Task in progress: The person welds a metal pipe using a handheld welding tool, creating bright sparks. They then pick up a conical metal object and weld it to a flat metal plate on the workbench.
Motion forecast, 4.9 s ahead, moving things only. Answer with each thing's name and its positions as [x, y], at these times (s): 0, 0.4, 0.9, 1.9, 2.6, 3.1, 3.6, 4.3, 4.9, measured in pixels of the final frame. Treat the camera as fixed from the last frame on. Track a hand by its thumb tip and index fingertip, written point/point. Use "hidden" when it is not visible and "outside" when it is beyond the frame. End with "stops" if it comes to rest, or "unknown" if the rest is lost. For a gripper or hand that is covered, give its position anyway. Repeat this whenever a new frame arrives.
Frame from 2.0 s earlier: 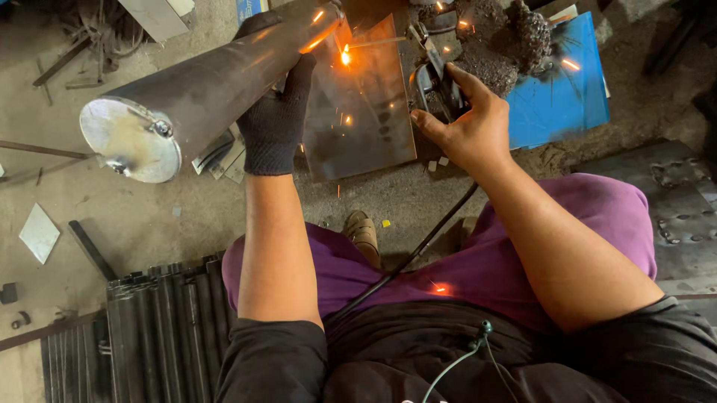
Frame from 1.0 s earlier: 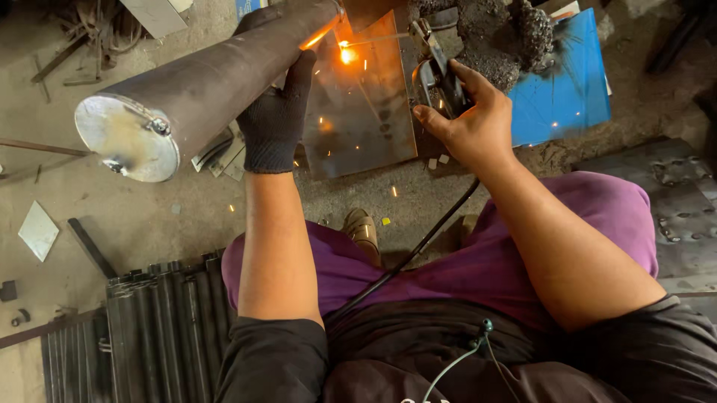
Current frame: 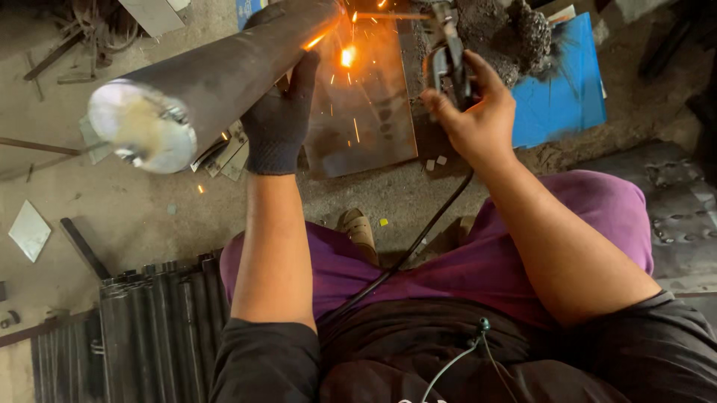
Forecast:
dark metal pipe with capped end: [218, 87] [287, 42] outside stops
handheld welding electrode holder: [450, 58] [494, 63] [432, 101] [392, 105] [420, 81] [428, 74] [432, 77] [433, 79] [438, 70]
flat rectangular metal plate: [361, 103] [377, 94] [377, 93] [376, 78] [348, 99] stops
left hand: [314, 60]/[290, 43] [329, 152]/[327, 153] [397, 155]/[394, 168] [428, 156]/[434, 148] [428, 161]/[431, 158] [430, 161]/[432, 153] [430, 162]/[427, 156] [435, 155]/[430, 138] [432, 160]/[430, 153]
right hand: [432, 92]/[464, 51] [493, 84]/[504, 38] [456, 129]/[448, 90] [415, 131]/[405, 103] [437, 108]/[438, 72] [442, 105]/[446, 69] [450, 109]/[452, 75] [453, 108]/[453, 75] [454, 103]/[459, 68]

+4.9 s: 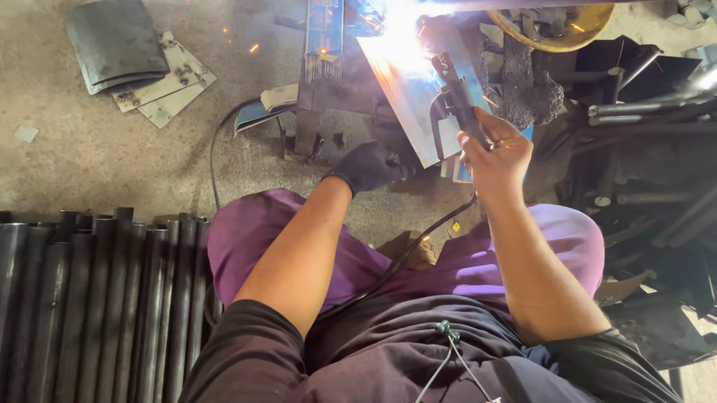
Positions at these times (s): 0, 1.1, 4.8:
handheld welding electrode holder: [457, 103] [414, 132] [399, 148]
left hand: [408, 174]/[401, 168] [397, 181]/[381, 169] unknown
right hand: [461, 136]/[472, 110] [430, 158]/[432, 139] [394, 149]/[391, 138]

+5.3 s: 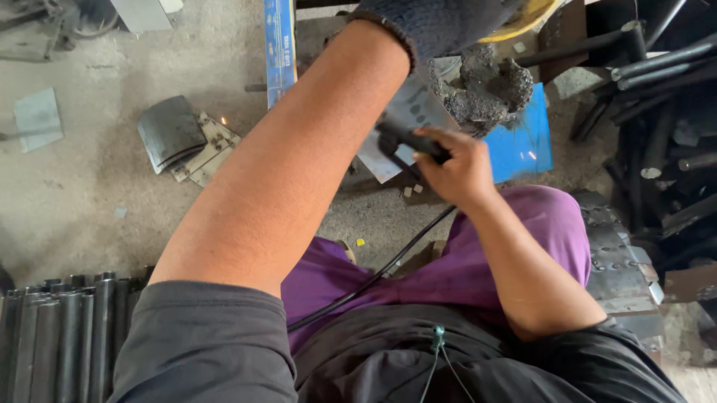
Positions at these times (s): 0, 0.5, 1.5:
handheld welding electrode holder: [410, 141] [459, 114] [420, 106]
right hand: [419, 156]/[420, 132] [474, 120]/[466, 105] [419, 111]/[423, 102]

